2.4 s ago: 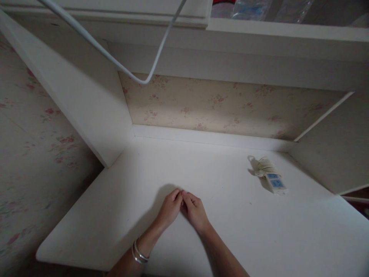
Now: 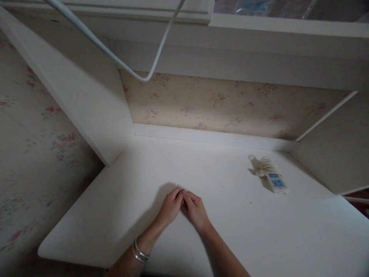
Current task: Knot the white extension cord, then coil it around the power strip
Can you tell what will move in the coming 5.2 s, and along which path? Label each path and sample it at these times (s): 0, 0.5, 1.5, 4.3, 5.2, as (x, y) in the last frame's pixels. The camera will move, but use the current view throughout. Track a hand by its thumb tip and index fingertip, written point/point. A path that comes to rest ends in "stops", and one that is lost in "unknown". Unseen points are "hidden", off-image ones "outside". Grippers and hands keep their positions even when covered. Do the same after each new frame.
white power strip with cord: (272, 175) (272, 175) (272, 175) (250, 173) (182, 184)
left hand: (184, 191)/(182, 199) (184, 191)/(183, 199) (184, 191)/(183, 199) (188, 193)/(184, 203) (182, 188)/(186, 185)
right hand: (185, 192)/(183, 205) (184, 192)/(182, 205) (184, 192)/(183, 204) (247, 168)/(248, 161) (191, 184)/(190, 174)

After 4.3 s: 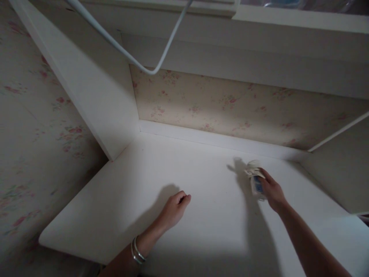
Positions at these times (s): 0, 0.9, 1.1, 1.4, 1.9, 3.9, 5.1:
white power strip with cord: (257, 181) (186, 186) (187, 187) (192, 191) (196, 204) (188, 196) (192, 200)
left hand: (190, 196)/(185, 206) (185, 191)/(189, 188) (184, 190)/(189, 190) (185, 195)/(190, 195) (188, 204)/(194, 204) unknown
right hand: (254, 176)/(256, 169) (195, 187)/(194, 176) (203, 180)/(198, 178) (207, 180)/(203, 182) (229, 180)/(223, 178) (206, 181)/(203, 180) (204, 185)/(200, 181)

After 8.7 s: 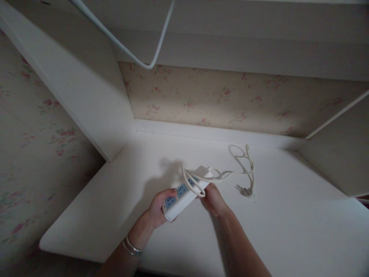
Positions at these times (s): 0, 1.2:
white power strip with cord: (187, 194) (174, 180)
left hand: (178, 192)/(181, 200) (167, 182)/(168, 187)
right hand: (199, 180)/(197, 182) (196, 188)/(191, 193)

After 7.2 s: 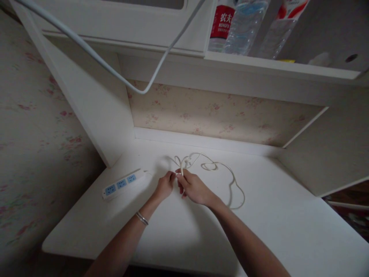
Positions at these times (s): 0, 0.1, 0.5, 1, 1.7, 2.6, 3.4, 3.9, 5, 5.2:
white power strip with cord: (123, 184) (123, 185) (122, 185) (123, 186) (123, 184) (123, 181) (127, 182) (130, 182) (115, 182) (111, 186)
left hand: (175, 177)/(177, 177) (177, 181)/(180, 179) (174, 186)/(179, 184) (174, 185)/(174, 176) (174, 184)/(179, 185) (157, 168)/(157, 176) (204, 210)/(203, 203) (198, 194)/(201, 185) (150, 146)/(147, 154) (144, 145)/(143, 154)
right hand: (178, 175)/(174, 178) (170, 174)/(167, 178) (169, 176)/(168, 178) (176, 168)/(175, 170) (166, 180)/(167, 184) unknown

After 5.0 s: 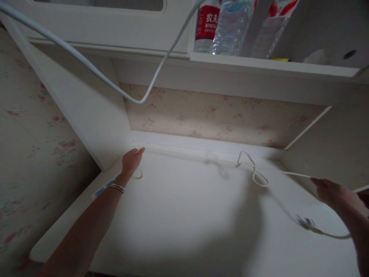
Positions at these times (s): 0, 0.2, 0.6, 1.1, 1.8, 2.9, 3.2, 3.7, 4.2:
white power strip with cord: (107, 187) (102, 192) (110, 185) (109, 187) (112, 191) (113, 190) (114, 192) (115, 190) (111, 193)
left hand: (144, 149)/(140, 158) (138, 148)/(137, 158) (155, 155)/(159, 158) (176, 178)/(179, 181) (183, 185)/(189, 186) (156, 181)/(159, 176) (160, 183)/(163, 184) (157, 181)/(160, 180) (161, 183)/(160, 187)

